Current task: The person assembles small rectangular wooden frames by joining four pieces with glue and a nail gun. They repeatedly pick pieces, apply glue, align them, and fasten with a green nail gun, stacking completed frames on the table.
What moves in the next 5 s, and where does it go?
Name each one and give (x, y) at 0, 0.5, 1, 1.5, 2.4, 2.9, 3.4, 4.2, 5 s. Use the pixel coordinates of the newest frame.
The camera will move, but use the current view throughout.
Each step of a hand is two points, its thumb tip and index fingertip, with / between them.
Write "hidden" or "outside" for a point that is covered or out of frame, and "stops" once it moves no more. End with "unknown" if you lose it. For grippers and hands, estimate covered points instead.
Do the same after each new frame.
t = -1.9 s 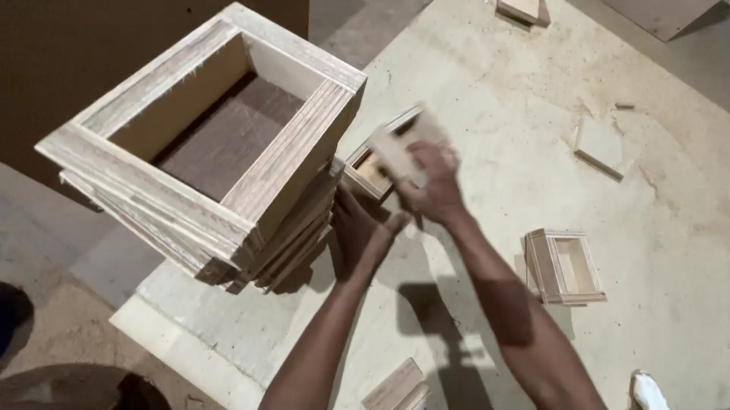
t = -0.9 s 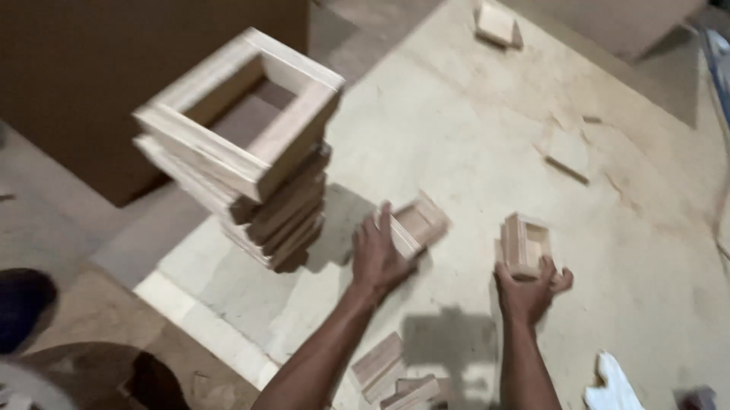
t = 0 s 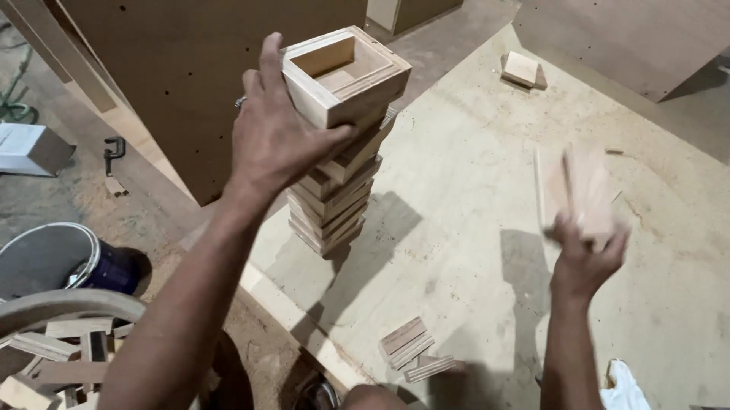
small wooden frame: (346, 71) (318, 86) (322, 93) (329, 111) (329, 112) hidden hidden hidden hidden
small wooden frame: (351, 116) (333, 137) (343, 125) (340, 141) (338, 141) hidden hidden hidden hidden
stacked pair of wooden frames: (575, 191) (332, 35) (312, 62) (316, 65) (330, 77) hidden hidden hidden hidden
short plywood piece: (429, 368) (429, 368) (429, 368) (429, 368) (429, 368) (429, 368) (429, 368) (459, 385) outside
white plastic glue bag: (624, 389) (624, 389) (624, 389) (624, 389) (624, 389) (624, 389) (624, 389) (630, 406) outside
left hand: (353, 133)/(276, 34) (381, 137)/(248, 63) (392, 88)/(260, 20) (370, 105)/(232, 22) (353, 103)/(274, 34) (254, 276)/(201, 261) unknown
right hand: (565, 216)/(594, 220) (295, 64)/(376, 71) (265, 25)/(363, 26) (336, 51)/(399, 49) (439, 113)/(473, 111) (514, 276)/(540, 269) (637, 397)/(648, 373) (630, 399)/(629, 386) outside

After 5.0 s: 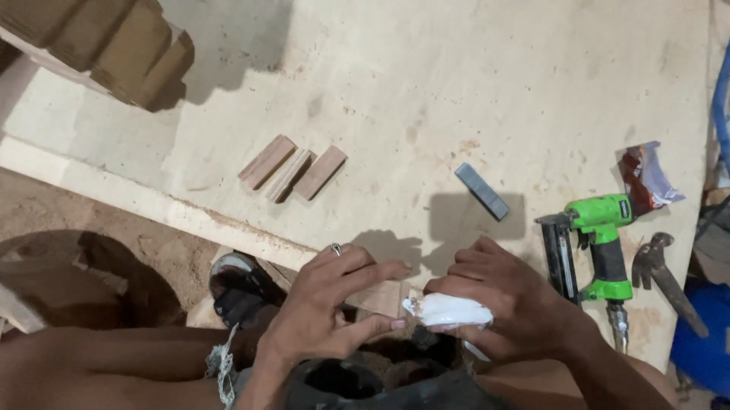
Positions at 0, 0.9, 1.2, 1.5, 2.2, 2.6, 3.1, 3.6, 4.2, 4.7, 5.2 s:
short plywood piece: (374, 296) (370, 253) (366, 245) (379, 244) (418, 231) (410, 237) (408, 235) (429, 212) (430, 205) (429, 214) (422, 223)
short plywood piece: (321, 172) (321, 172) (321, 172) (321, 172) (321, 172) (319, 146) (320, 150) (339, 156) (371, 196) (388, 190) (430, 219)
white plastic glue bag: (451, 310) (525, 193) (569, 159) (586, 174) stops
left hand: (395, 323)/(407, 270) (359, 258)/(368, 216) (342, 227)/(362, 213) (352, 234)/(367, 223) (320, 186)/(296, 163) (319, 172)/(299, 149) (310, 168)/(312, 128) (304, 124)/(334, 126) (342, 156)/(406, 164) (403, 202)/(395, 171) (415, 241)/(420, 208)
right hand: (433, 328)/(426, 292) (514, 187)/(518, 190) (544, 163)/(576, 164) (428, 260)/(422, 224) (427, 259)/(382, 218) (422, 251)/(385, 227) (399, 258)/(398, 220) (415, 225)/(428, 199) (413, 225)/(427, 195) (414, 228)/(429, 199) (409, 235)/(421, 206)

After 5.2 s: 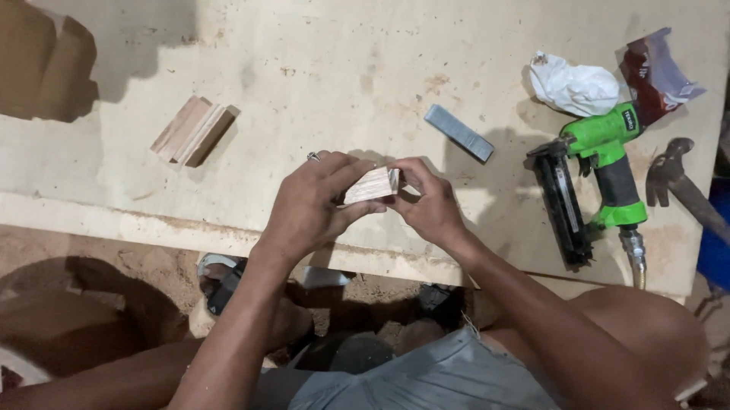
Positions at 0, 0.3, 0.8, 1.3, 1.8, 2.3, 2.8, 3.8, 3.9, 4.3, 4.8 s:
short plywood piece: (365, 186) (365, 180) (376, 182) (376, 181) (383, 182) (386, 182) (387, 182) (398, 188) (398, 189) stops
green and black nail gun: (600, 169) (600, 169) (600, 169) (600, 169) (600, 169) (600, 169) (600, 169) (601, 172) (606, 173) (564, 175) (506, 172)
left hand: (380, 207)/(378, 169) (377, 197)/(377, 165) (388, 200)/(390, 168) (384, 199)/(386, 169) (387, 200)/(389, 170) (394, 203)/(396, 170) (394, 202)/(395, 169) (407, 207)/(395, 182) (405, 209)/(392, 187) (406, 204)/(389, 189) (406, 200)/(399, 192)
right hand: (382, 198)/(388, 164) (383, 196)/(388, 165) (384, 199)/(386, 165) (389, 196)/(383, 167) (387, 197)/(385, 170) (383, 197)/(384, 169) (381, 197)/(385, 168) (609, 194)/(612, 176) (615, 200)/(613, 184) (571, 225)/(573, 189) (536, 233)/(513, 208)

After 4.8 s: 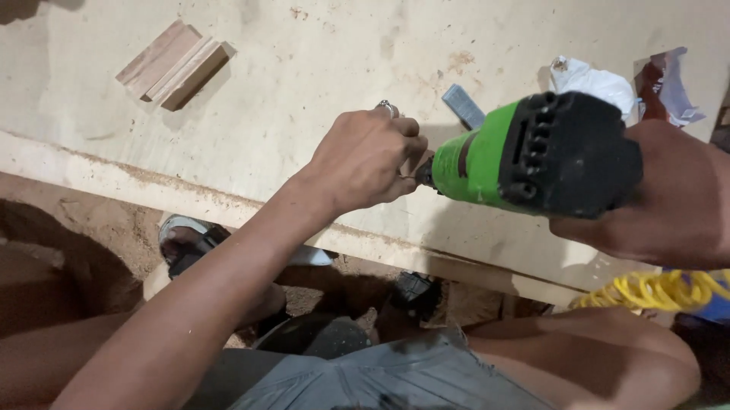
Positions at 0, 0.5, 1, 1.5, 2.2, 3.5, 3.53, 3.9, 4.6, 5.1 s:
short plywood piece: hidden hidden hidden hidden (407, 135) (398, 110) stops
short plywood piece: (413, 169) (416, 166) (418, 163) (420, 162) (366, 125) (349, 120) stops
short plywood piece: (192, 74) (192, 74) (192, 74) (192, 74) (192, 74) (278, 70) (307, 108) (377, 253) (367, 254) (347, 219)
white plastic glue bag: (593, 83) (593, 83) (593, 83) (593, 83) (593, 83) (698, 35) (697, 29) (477, 239) (481, 264) (612, 122)
green and black nail gun: (536, 159) (537, 155) (543, 137) (563, 123) (612, 202) (624, 226) stops
left hand: (418, 176)/(411, 167) (419, 173)/(411, 164) (424, 180)/(409, 161) (421, 181)/(419, 150) (393, 111)/(383, 113) (269, 92)/(289, 86) (297, 124)/(316, 103) (387, 269)/(395, 217) (376, 273)/(380, 218) (326, 203)/(383, 188)
right hand: (557, 229)/(535, 200) (566, 226)/(534, 213) (568, 214)/(573, 208) (586, 195)/(606, 177) (600, 241)/(628, 187) (669, 59)/outside (648, 66)/outside (498, 261)/(463, 190) (537, 255)/(479, 212) (578, 116)/(626, 103)

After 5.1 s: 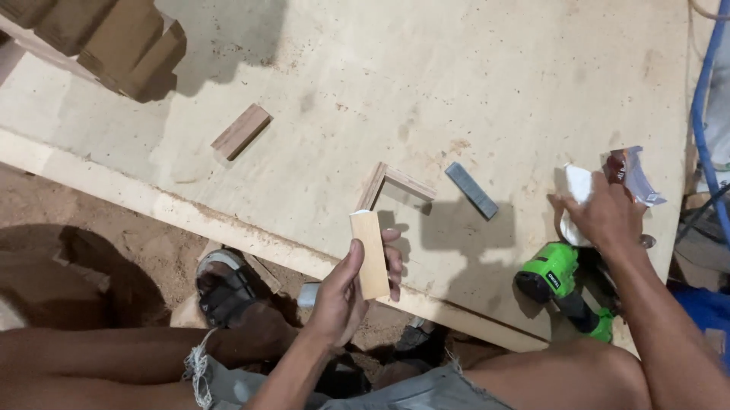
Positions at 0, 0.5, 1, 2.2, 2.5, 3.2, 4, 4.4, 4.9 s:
short plywood piece: (372, 188) (372, 188) (386, 177) (350, 195) (359, 203) stops
short plywood piece: (370, 255) (407, 237) (473, 241) (369, 209) stops
white plastic glue bag: (578, 203) (560, 201) stops
left hand: (357, 241)/(398, 235) (395, 238)/(416, 211) (375, 206)/(391, 198) (361, 215)/(364, 183) (374, 220)/(373, 196) (376, 219)/(374, 193) (369, 223)/(375, 194) (374, 227)/(376, 196) (367, 226)/(372, 197)
right hand: (551, 196)/(588, 189) (408, 271)/(399, 240) (510, 210)/(452, 248) (364, 223)/(372, 196) stops

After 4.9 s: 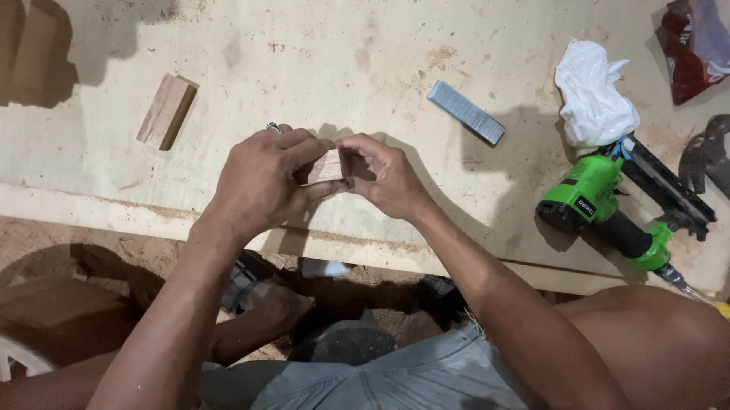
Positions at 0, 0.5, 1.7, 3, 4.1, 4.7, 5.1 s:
short plywood piece: (323, 167) (324, 169) (338, 172) (339, 176) (334, 176) stops
short plywood piece: (346, 166) (346, 170) hidden (360, 176) (354, 175) stops
green and black nail gun: (611, 210) (611, 210) (647, 188) (655, 194) (576, 217) stops
left hand: (334, 190)/(331, 154) (336, 188)/(332, 155) (354, 192)/(332, 174) (360, 192)/(351, 155) (350, 195)/(345, 149) stops
right hand: (335, 182)/(329, 151) (369, 179)/(360, 129) (642, 229)/(678, 181) (639, 224)/(648, 226) (411, 239)/(414, 162) (350, 179)/(347, 156) (349, 179)/(346, 155)

